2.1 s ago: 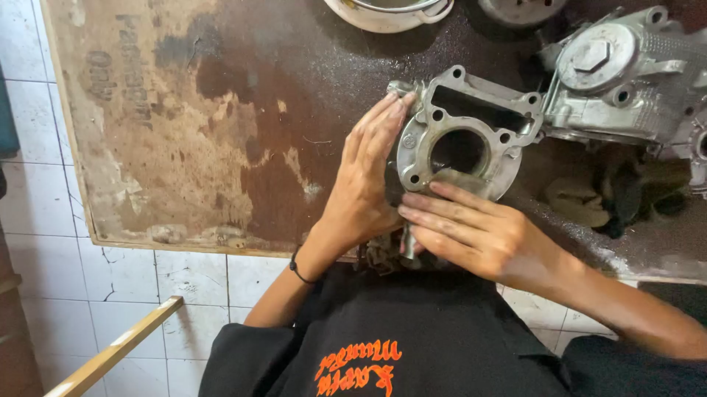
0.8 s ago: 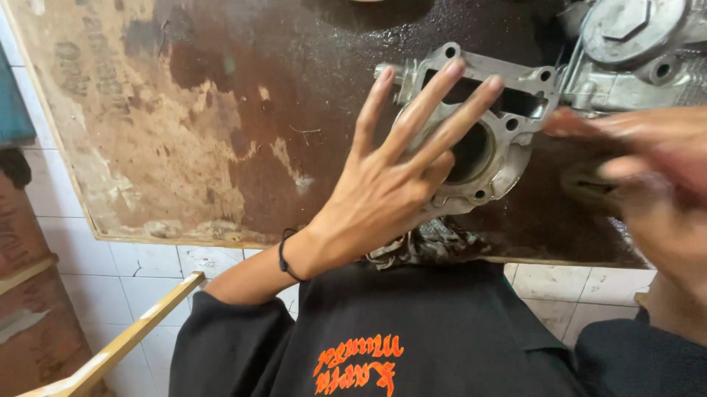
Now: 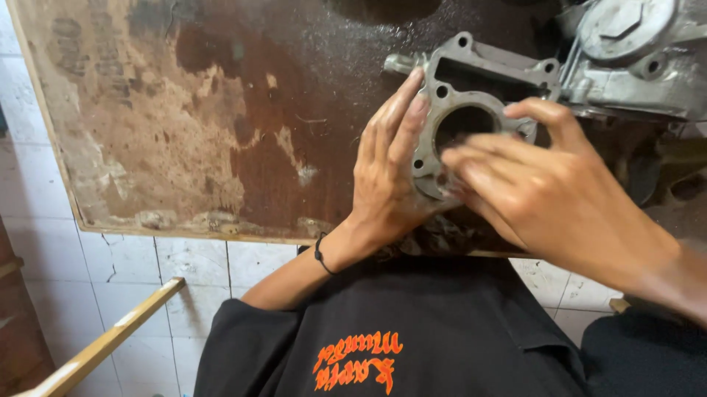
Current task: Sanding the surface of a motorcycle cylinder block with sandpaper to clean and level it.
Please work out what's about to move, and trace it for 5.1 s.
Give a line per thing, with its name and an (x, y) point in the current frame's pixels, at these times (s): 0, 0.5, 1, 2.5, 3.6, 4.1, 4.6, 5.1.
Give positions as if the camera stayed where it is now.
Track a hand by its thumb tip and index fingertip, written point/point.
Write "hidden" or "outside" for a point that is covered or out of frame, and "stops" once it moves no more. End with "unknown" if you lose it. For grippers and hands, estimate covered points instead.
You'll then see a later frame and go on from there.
red-and-grey piece of sandpaper: (455, 182) (418, 178) (457, 159) hidden (430, 155) (433, 156) (436, 157) (453, 174)
left hand: (477, 180)/(412, 107) (464, 190)/(410, 88) (464, 183)/(418, 74) (458, 196)/(415, 87) (450, 168)/(413, 91) (447, 176)/(412, 92) (448, 167)/(413, 90) (453, 186)/(412, 93)
right hand: (468, 197)/(463, 169) (454, 141)/(394, 134) (477, 155)/(439, 134) (441, 124)/(415, 107) (449, 165)/(422, 152) (425, 172)/(404, 152) (457, 170)/(435, 155) (474, 192)/(450, 178)

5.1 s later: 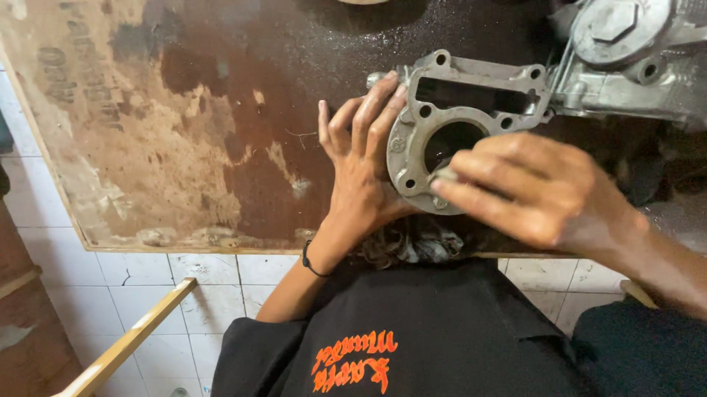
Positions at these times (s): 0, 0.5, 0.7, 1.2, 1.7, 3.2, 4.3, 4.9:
finned metal cylinder block: (464, 132) (461, 131) (464, 128) (460, 127) (454, 129) (473, 166) (470, 163) (465, 163)
red-and-grey piece of sandpaper: (444, 176) (490, 185) (494, 177) (511, 143) (550, 155) (522, 122) (566, 151) (564, 161)
left hand: (448, 186)/(397, 93) (451, 187)/(395, 91) (454, 193)/(395, 98) (447, 206)/(456, 152) (430, 154)/(430, 166) (475, 73)/(469, 127) (487, 94)/(453, 136) (478, 93)/(432, 135)
right hand: (467, 194)/(441, 181) (493, 218)/(479, 211) (509, 211)/(501, 204) (499, 184)/(512, 186) (571, 176)/(561, 195) (541, 143)/(543, 173) (579, 150)/(576, 141) (553, 145)/(571, 140)

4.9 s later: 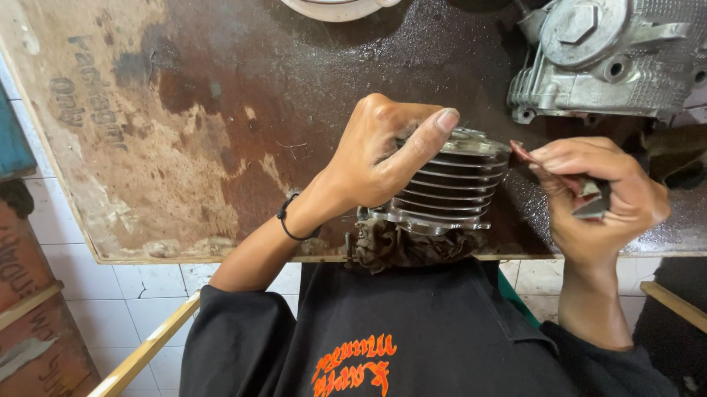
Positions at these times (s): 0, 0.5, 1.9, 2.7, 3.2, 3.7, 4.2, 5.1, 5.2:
finned metal cylinder block: (444, 181) (446, 182) (434, 181) (442, 194) (426, 179) (430, 158) (437, 165) (408, 177) (407, 183)
red-and-grey piece of sandpaper: (552, 171) (565, 184) (538, 169) (542, 221) (468, 178) (446, 195) (438, 187) (422, 170) (420, 168)
left hand: (448, 115)/(414, 154) (449, 118)/(423, 154) (417, 131)/(415, 160) (412, 192)/(427, 175) (378, 127)/(420, 145) (414, 77)/(441, 71) (377, 114)/(428, 71) (330, 94)/(385, 153) (337, 92)/(390, 150)
right hand: (541, 155)/(556, 151) (558, 157)/(559, 161) (523, 149)/(516, 144) (545, 195)/(534, 198) (466, 197)/(460, 179) (451, 202)/(437, 178) (430, 218)/(406, 200) (424, 226)/(400, 197) (428, 230)/(404, 194)

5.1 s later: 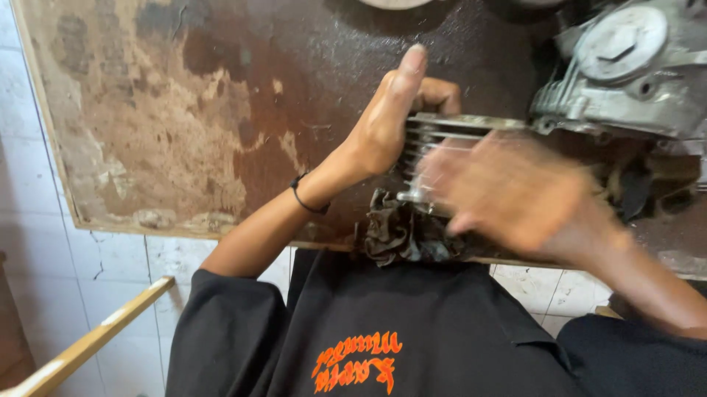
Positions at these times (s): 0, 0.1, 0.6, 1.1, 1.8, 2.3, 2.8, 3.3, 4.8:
finned metal cylinder block: (455, 158) (452, 164) (460, 152) (463, 168) (462, 166) (434, 163) (435, 163) (441, 157) (464, 165)
red-and-grey piece of sandpaper: (462, 155) (461, 153) (407, 229) (527, 186) (505, 205) (492, 217) (498, 187) (507, 169) (517, 186)
left hand: (403, 58)/(425, 134) (410, 56)/(429, 133) (391, 42)/(443, 131) (433, 119)/(446, 147) (436, 147)/(439, 155) (390, 111)/(407, 147) (398, 111)/(405, 143) (409, 109)/(411, 139) (438, 150)/(438, 151)
right hand: (457, 211)/(442, 177) (458, 216)/(443, 176) (424, 246)/(408, 215) (528, 193)/(539, 188) (545, 172)/(532, 170) (523, 214)/(507, 211) (510, 186)/(503, 178) (519, 166)/(506, 163) (524, 199)/(530, 192)

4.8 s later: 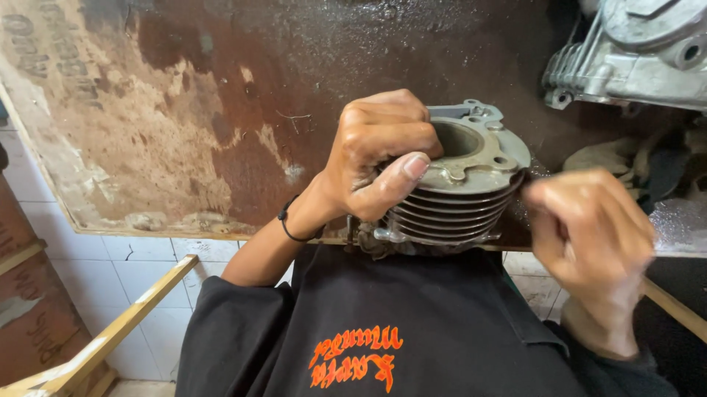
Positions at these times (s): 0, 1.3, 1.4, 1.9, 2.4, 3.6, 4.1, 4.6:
finned metal cylinder block: (453, 179) (454, 178) (456, 174) (456, 183) (451, 186) (452, 180) (450, 180) (443, 190)
red-and-grey piece of sandpaper: (524, 185) (547, 203) (536, 176) (531, 144) (553, 185) (536, 182) (527, 195) (519, 174)
left hand: (420, 166)/(425, 158) (413, 158)/(425, 155) (411, 155)/(425, 147) (416, 165)/(429, 159) (413, 213)/(426, 182) (407, 165)/(428, 158) (415, 134)/(428, 147) (404, 118)/(435, 138)
right hand: (532, 199)/(538, 194) (523, 183)/(549, 177) (528, 175)/(547, 172) (566, 137)/(577, 132) (576, 190)/(590, 190) (567, 188)/(585, 180) (522, 184)/(546, 188) (530, 173)/(530, 180)

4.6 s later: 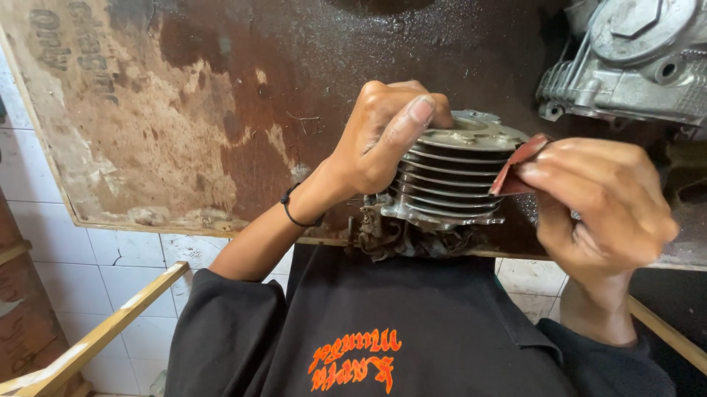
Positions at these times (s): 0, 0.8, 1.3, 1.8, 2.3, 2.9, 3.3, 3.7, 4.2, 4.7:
finned metal cylinder block: (455, 171) (464, 201) stops
red-and-grey piece of sandpaper: (519, 168) (488, 142) (509, 152) (531, 176) (497, 115) (498, 179) (490, 177) (495, 175) (494, 165) (487, 161)
left hand: (421, 105)/(443, 132) (488, 177)/(464, 146) (475, 159)/(482, 129) (468, 181)/(498, 164) (463, 130)/(451, 101) (427, 175)/(460, 146) (422, 186)/(444, 156) (462, 186)/(466, 151) (442, 169)/(446, 148) (439, 161)/(439, 145)
right hand: (529, 167)/(530, 173) (505, 158)/(510, 143) (541, 166)/(549, 156) (536, 169)/(564, 160) (528, 137)/(552, 134) (541, 164)/(537, 175) (540, 169)/(532, 171) (526, 175)/(516, 154) (570, 153)/(546, 160) (566, 158)/(553, 160)

